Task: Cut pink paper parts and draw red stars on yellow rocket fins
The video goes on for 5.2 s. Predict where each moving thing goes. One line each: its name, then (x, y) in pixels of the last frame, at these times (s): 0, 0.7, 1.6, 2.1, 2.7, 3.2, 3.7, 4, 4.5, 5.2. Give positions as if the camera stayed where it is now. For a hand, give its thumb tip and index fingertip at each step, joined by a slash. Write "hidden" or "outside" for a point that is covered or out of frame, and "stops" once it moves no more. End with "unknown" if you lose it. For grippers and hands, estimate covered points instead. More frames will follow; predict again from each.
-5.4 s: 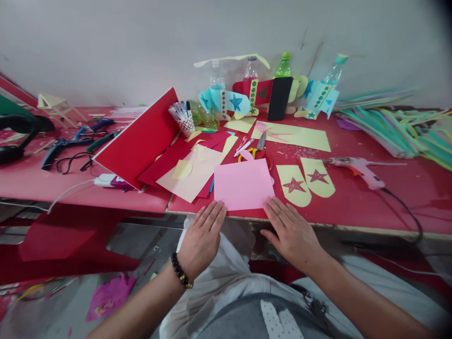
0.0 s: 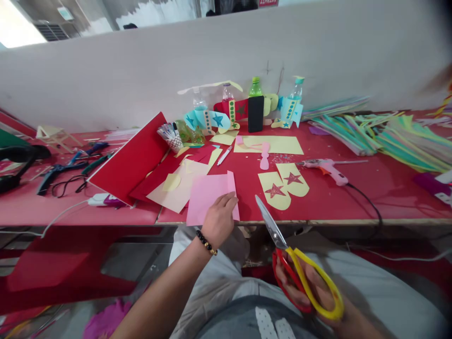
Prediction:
pink paper sheet: (210, 196) (212, 200) (211, 200) (210, 199) (211, 196) (218, 201) (218, 202) (218, 205) stops
red and yellow scissors: (291, 259) (300, 281) (287, 272) (274, 263) (263, 245) (269, 253) (265, 246) (265, 250) (263, 245) (263, 244)
left hand: (226, 209)/(239, 199) (230, 205)/(239, 195) (238, 208)/(241, 198) (239, 209)/(239, 196) (239, 210)/(238, 197) (242, 216)/(243, 201) (242, 216)/(239, 197) (242, 220)/(241, 201) (241, 223)/(243, 204) (240, 225)/(245, 207)
right hand: (305, 267)/(282, 266) (316, 277)/(288, 304) (303, 258)/(273, 289) (292, 251)/(262, 278) (280, 234)/(252, 254) (288, 245)/(257, 268) (285, 240)/(255, 261) (286, 241)/(256, 263) (285, 237)/(255, 257) (283, 233)/(253, 253)

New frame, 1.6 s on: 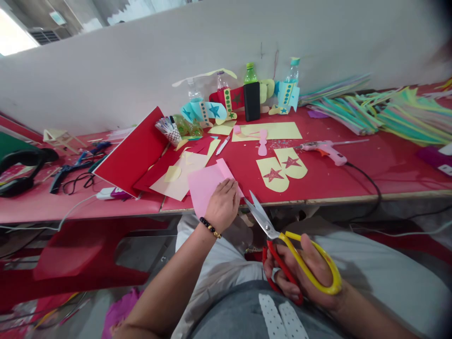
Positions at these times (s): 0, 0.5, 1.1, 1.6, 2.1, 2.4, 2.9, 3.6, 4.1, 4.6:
pink paper sheet: (210, 186) (210, 186) (210, 184) (217, 187) (217, 189) (218, 191) (219, 191) (219, 192) (222, 190) (228, 191)
red and yellow scissors: (284, 245) (271, 238) (260, 224) (267, 231) (263, 226) (264, 228) (261, 223) (261, 222) (276, 230) (295, 231)
left hand: (237, 193)/(240, 183) (238, 194)/(238, 182) (238, 195)/(238, 183) (241, 199)/(242, 186) (241, 200)/(238, 183) (242, 204)/(240, 186) (240, 207)/(242, 189) (239, 208)/(244, 192) (239, 228)/(246, 200) (230, 202)/(239, 189)
right hand: (300, 233)/(272, 262) (290, 228)/(261, 253) (279, 214)/(251, 232) (287, 223)/(256, 244) (284, 219)/(254, 238) (284, 220)/(254, 239) (283, 215)/(253, 235) (281, 212)/(251, 231) (289, 223)/(270, 244) (299, 229)/(288, 239)

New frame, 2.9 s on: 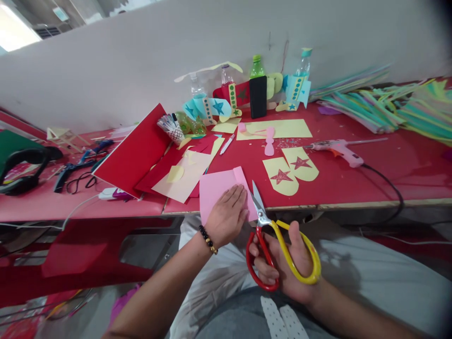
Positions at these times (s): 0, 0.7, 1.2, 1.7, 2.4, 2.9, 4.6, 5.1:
pink paper sheet: (223, 194) (224, 195) (227, 193) (236, 193) (239, 189) (240, 190) (239, 188) (170, 163)
red and yellow scissors: (269, 231) (269, 230) (285, 240) (304, 243) (295, 239) (292, 237) hidden (368, 200)
small pink paper strip: hidden hidden hidden hidden hidden hidden (224, 230) (170, 189)
left hand: (246, 211)/(248, 192) (245, 213)/(250, 195) (245, 234)/(252, 204) (235, 206)/(245, 193) (246, 209)/(238, 206) (243, 206)/(237, 208) (224, 221)/(214, 230) (167, 188)/(159, 196)
right hand: (293, 223)/(261, 243) (291, 219)/(259, 240) (300, 231)/(279, 254) (312, 238)/(298, 248) (309, 244)/(297, 248) (304, 240)/(294, 250) unknown

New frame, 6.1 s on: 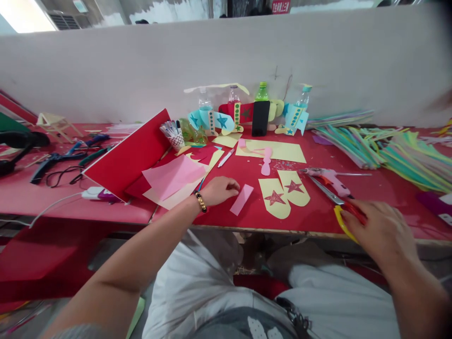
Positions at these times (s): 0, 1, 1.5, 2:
small pink paper strip: (242, 200) (238, 212) stops
white and pink marker pen: (226, 158) (230, 156) (306, 184) (316, 189)
left hand: (237, 190)/(237, 190) (225, 159)/(222, 158) (285, 179)/(279, 179) (261, 195)/(271, 191)
right hand: (346, 209)/(351, 201) (290, 223)/(287, 207) (303, 198)/(302, 180) (309, 185)/(311, 186)

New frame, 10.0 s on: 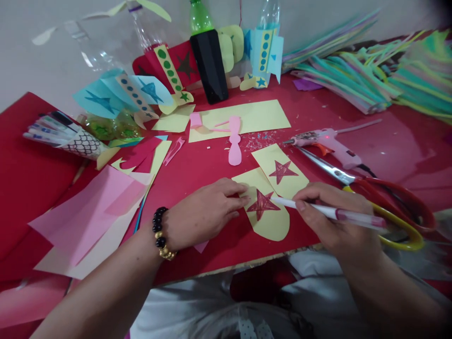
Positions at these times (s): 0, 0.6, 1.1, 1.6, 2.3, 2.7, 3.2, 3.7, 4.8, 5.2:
small pink paper strip: (201, 247) (201, 247) (201, 247) (218, 223) (218, 232) (220, 229) stops
white and pink marker pen: (328, 212) (324, 218) (333, 212) (292, 229) (292, 224) (292, 241) (291, 243) (293, 243) (283, 248) (288, 244)
yellow paper fin with red star: (263, 204) (263, 204) (263, 204) (261, 188) stops
left hand: (240, 209)/(250, 208) (240, 208)/(251, 207) (210, 181)/(215, 179) (222, 273)/(229, 242) (235, 282)/(242, 252) (239, 281)/(247, 250) (241, 278)/(249, 248) stops
right hand: (299, 203)/(299, 207) (295, 211)/(294, 215) (306, 210)/(298, 197) (279, 233)/(266, 220) (261, 221)/(264, 221) (260, 230)/(255, 227) (258, 229)/(256, 228) (258, 229)/(256, 228) (251, 233)/(248, 233) (256, 235)/(251, 229)

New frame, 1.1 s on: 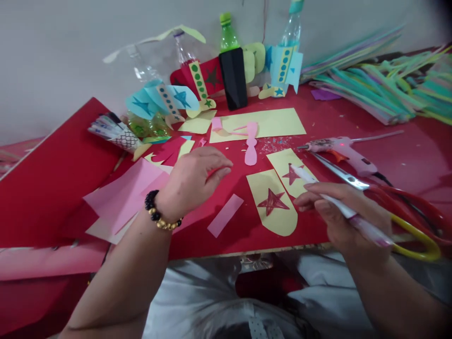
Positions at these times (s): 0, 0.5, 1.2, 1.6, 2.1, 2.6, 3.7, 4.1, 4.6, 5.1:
small pink paper strip: (225, 215) (231, 214) (232, 221) (234, 218) stops
white and pink marker pen: (339, 205) (300, 222) (300, 215) (300, 230) (299, 233) (301, 233) (291, 235) (296, 232) (282, 232) (282, 232)
yellow paper fin with red star: (273, 202) (274, 186) stops
left hand: (230, 173)/(234, 173) (234, 256)/(241, 230) (246, 262)/(252, 240) (249, 262)/(257, 240) (251, 260)/(259, 238) (251, 260)/(259, 236) (252, 261)/(258, 239) stops
right hand: (315, 204)/(308, 192) (288, 225)/(277, 211) (272, 212)/(276, 212) (270, 221)/(267, 217) (268, 221)/(267, 219) (268, 220)/(267, 219) (262, 223)/(260, 222) (267, 225)/(262, 219) (256, 224)/(253, 221) (255, 223)/(253, 221)

